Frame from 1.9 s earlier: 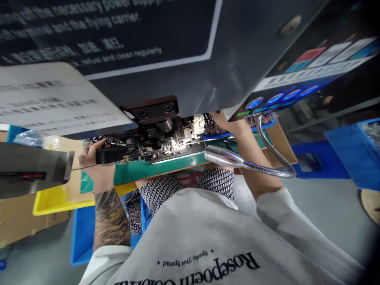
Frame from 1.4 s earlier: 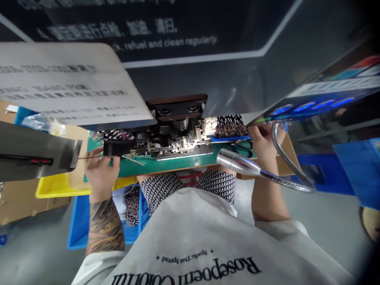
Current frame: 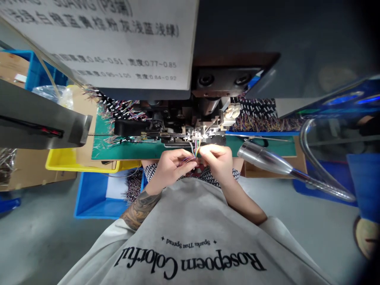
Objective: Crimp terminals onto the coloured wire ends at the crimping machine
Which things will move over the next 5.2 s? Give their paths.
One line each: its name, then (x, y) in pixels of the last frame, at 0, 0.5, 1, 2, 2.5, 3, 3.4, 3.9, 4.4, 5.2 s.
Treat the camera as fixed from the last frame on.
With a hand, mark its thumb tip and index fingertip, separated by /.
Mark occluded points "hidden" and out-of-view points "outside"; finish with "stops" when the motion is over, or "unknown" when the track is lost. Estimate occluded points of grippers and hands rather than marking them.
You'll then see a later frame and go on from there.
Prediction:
bundle of thin multicoloured wires: (195, 156) (197, 158) (197, 156) (194, 146) stops
left hand: (197, 163)/(195, 161) (198, 165)/(194, 161) (199, 162)/(193, 159) (200, 152)/(198, 151) (200, 152)/(193, 150) (197, 149)/(193, 150) stops
right hand: (199, 149)/(196, 154) (205, 145)/(202, 155) (198, 155)/(197, 153) (197, 143)/(194, 145) (197, 143)/(194, 147) (199, 138)/(197, 150) (196, 143)/(192, 145) (195, 142)/(193, 149) (197, 137)/(193, 147) (196, 137)/(193, 146)

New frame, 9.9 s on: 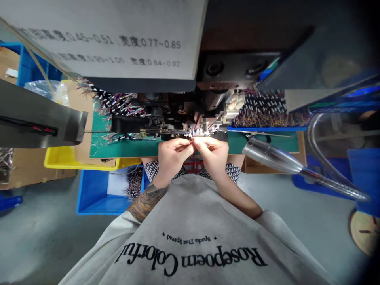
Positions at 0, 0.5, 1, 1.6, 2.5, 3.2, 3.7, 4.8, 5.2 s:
bundle of thin multicoloured wires: (193, 140) (194, 142) (193, 139) (194, 142) (196, 142) (195, 141) (200, 151) (200, 164) (198, 159)
left hand: (197, 146)/(195, 145) (197, 145)/(194, 146) (197, 145)/(195, 145) (197, 143)/(195, 145) (200, 146)/(196, 145) (200, 148)/(196, 146) (202, 157)/(199, 156) (207, 164)/(203, 165) (204, 160)/(199, 161)
right hand: (195, 139)/(193, 142) (198, 134)/(195, 143) (195, 138)/(193, 142) (199, 133)/(196, 141) (199, 134)/(197, 142) (197, 138)/(195, 142) (203, 148)/(199, 149) (299, 139)/(272, 144) (210, 151)/(205, 152)

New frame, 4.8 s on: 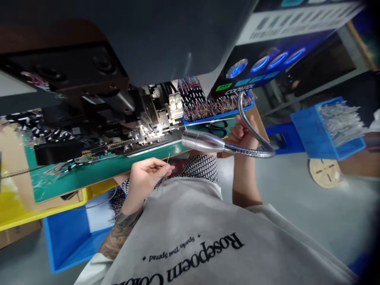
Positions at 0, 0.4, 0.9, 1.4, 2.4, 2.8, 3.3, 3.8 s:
bundle of thin multicoloured wires: (166, 167) (161, 163) (160, 163) (156, 155) (154, 153) (157, 162) (158, 171) (163, 170)
left hand: (172, 165)/(170, 167) (167, 162)/(165, 164) (164, 162)/(163, 165) (154, 150)/(155, 153) (155, 157)/(154, 153) (165, 163)/(161, 162) (169, 165)/(165, 167) (172, 164)/(169, 166)
right hand: (240, 118)/(225, 128) (170, 152)/(168, 154) (163, 144)/(160, 148) (156, 140)/(156, 149) (152, 146)/(152, 150) (154, 160)/(153, 157) (158, 153)/(161, 157) (162, 152)/(160, 153)

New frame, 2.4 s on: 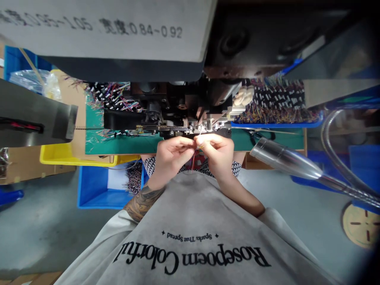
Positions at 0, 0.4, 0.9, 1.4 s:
bundle of thin multicoloured wires: (196, 146) (200, 157) (200, 167) (204, 167)
left hand: (197, 150)/(197, 146) (209, 161)/(203, 158) (214, 165)/(206, 164) (216, 165)/(208, 164)
right hand: (198, 139)/(195, 142) (200, 154)/(198, 151) (206, 148)/(206, 153) (208, 148)/(204, 148)

